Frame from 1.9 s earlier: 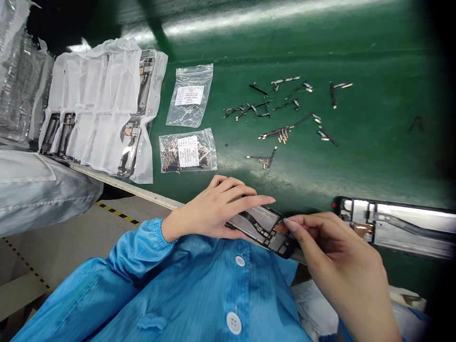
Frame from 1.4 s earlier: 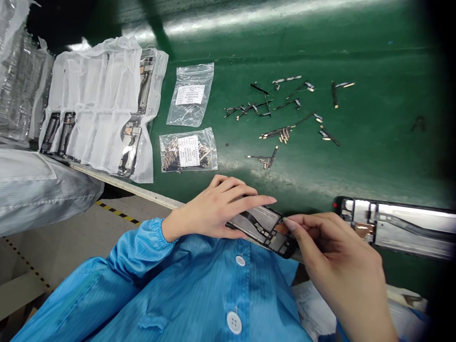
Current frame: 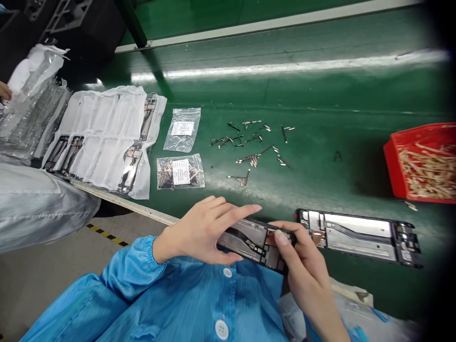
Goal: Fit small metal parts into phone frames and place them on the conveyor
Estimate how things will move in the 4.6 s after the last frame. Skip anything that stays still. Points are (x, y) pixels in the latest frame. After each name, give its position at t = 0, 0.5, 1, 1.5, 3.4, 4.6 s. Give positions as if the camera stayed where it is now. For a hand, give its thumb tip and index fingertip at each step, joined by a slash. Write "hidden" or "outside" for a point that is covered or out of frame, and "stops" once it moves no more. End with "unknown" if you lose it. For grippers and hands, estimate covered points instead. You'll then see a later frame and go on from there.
black phone frame with ribbon cable: (253, 241) (253, 251) (256, 245) (243, 242) outside outside
black phone frame with ribbon cable: (358, 237) (358, 237) (358, 237) (358, 237) (356, 235) (209, 220)
left hand: (245, 258)/(261, 209) (253, 238)/(252, 209) (237, 229)/(236, 231) (236, 229)/(243, 228) (266, 179)/(275, 178) (263, 159)/(262, 159)
right hand: (274, 233)/(270, 225) (278, 237)/(272, 237) (271, 243)/(274, 243) (264, 245)/(250, 239) (349, 243)/(371, 219) (263, 160)/(267, 158)

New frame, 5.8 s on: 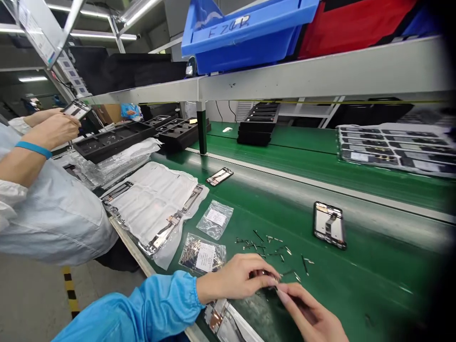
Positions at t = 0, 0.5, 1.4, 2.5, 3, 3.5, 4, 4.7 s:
black phone frame with ribbon cable: (229, 325) (229, 325) (229, 325) outside outside outside outside outside
small black strip with metal contacts: (275, 284) (276, 279) outside outside outside outside outside hidden
left hand: (277, 286)/(284, 284) (283, 284)/(286, 288) outside (237, 333)/(237, 294) outside/(256, 329) outside/(257, 328) outside outside/(281, 341)
right hand: (280, 293)/(279, 290) outside outside outside outside outside outside outside

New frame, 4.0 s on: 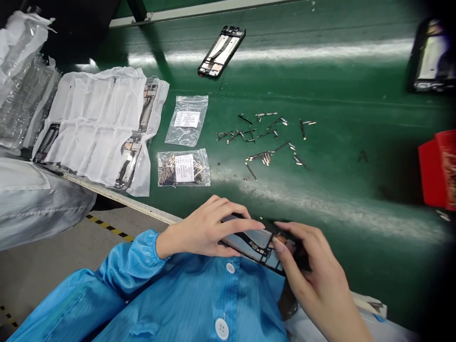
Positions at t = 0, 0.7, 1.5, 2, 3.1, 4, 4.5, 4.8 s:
black phone frame with ribbon cable: (255, 243) (271, 260) (265, 256) (265, 240) outside stops
black phone frame with ribbon cable: (222, 51) (222, 51) (222, 51) (222, 51) (256, 46) (230, 213) (238, 244) (238, 244)
small black strip with metal contacts: hidden hidden hidden hidden hidden hidden (259, 184) (267, 206)
left hand: (247, 254)/(261, 223) (256, 269)/(274, 212) (262, 234)/(251, 226) (246, 229)/(232, 237) (298, 55)/(295, 27) (278, 221)/(292, 194) (258, 193)/(254, 193) (257, 197)/(250, 215)
right hand: (278, 240)/(278, 225) (287, 241)/(281, 237) (295, 246)/(291, 249) (283, 242)/(287, 245) (332, 231)/(342, 218) (298, 176)/(293, 170) (265, 187)/(263, 188) (280, 209)/(267, 206)

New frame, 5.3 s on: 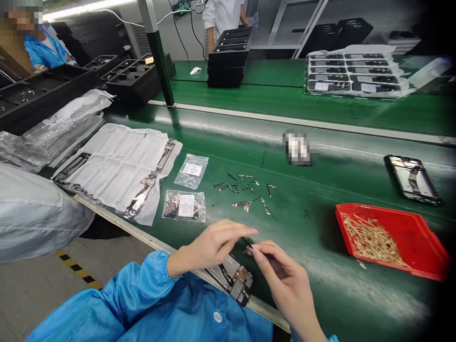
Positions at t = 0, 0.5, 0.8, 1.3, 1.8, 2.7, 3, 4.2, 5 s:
small black strip with metal contacts: (247, 243) (249, 233) (268, 262) (266, 264) (265, 260) (240, 265) (241, 266) (240, 265) hidden
left hand: (241, 244)/(258, 241) (258, 237)/(266, 242) (274, 270)/(271, 283) (268, 272)/(266, 283) (277, 275)/(254, 275) (224, 288)/(235, 246) (224, 288)/(235, 247) (225, 283)/(233, 247) (223, 286)/(224, 264)
right hand: (255, 253)/(250, 252) (397, 262)/(397, 256) (299, 271)/(291, 258) unknown

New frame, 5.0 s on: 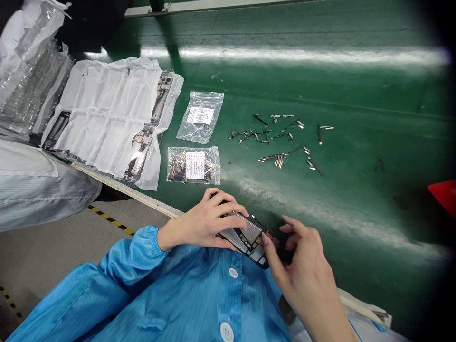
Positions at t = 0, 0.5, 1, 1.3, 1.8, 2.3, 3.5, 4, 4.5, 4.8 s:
black phone frame with ribbon cable: (244, 235) (272, 250) (279, 255) (281, 249) (283, 238) (276, 237) (363, 6) (363, 6) outside outside
black phone frame with ribbon cable: hidden hidden hidden hidden hidden (171, 35) (171, 35) (194, 29) (325, 57) (254, 208)
left hand: (243, 252)/(243, 228) (262, 267)/(269, 220) (272, 274)/(285, 216) (283, 251)/(276, 216) (258, 222)/(251, 228) (251, 220)/(258, 235) (263, 37)/(257, 28) (213, 40)/(198, 33) (256, 108)/(259, 65) (236, 204)/(240, 182)
right hand: (267, 238)/(276, 220) (288, 240)/(283, 236) (303, 243)/(305, 234) (307, 245)/(303, 247) (306, 248)/(308, 254) (284, 242)/(280, 242) unknown

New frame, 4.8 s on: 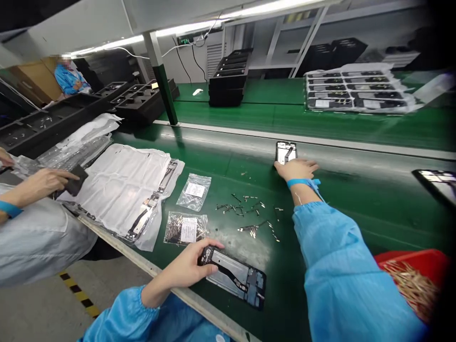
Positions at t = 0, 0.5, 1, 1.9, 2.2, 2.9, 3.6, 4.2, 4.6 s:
black phone frame with ribbon cable: (286, 155) (376, 207) stops
black phone frame with ribbon cable: (232, 276) (238, 294) stops
small black strip with metal contacts: hidden hidden (249, 231) (252, 229) (249, 226) (253, 228) (255, 256) (278, 305) (276, 301)
left hand: (220, 271)/(224, 249) (227, 282)/(230, 260) (248, 225)/(248, 220) (248, 224)/(244, 230) (245, 218)/(240, 226) (251, 223)/(247, 229) (265, 264)/(262, 262) (270, 310)/(277, 330) (286, 317)/(284, 300)
right hand: (275, 157)/(301, 164) (275, 201)/(280, 202) (254, 230)/(256, 233) (258, 232)/(256, 234) (256, 238)/(258, 234) (256, 236)/(253, 235) outside (290, 316)/(281, 307) (364, 326)/(361, 304)

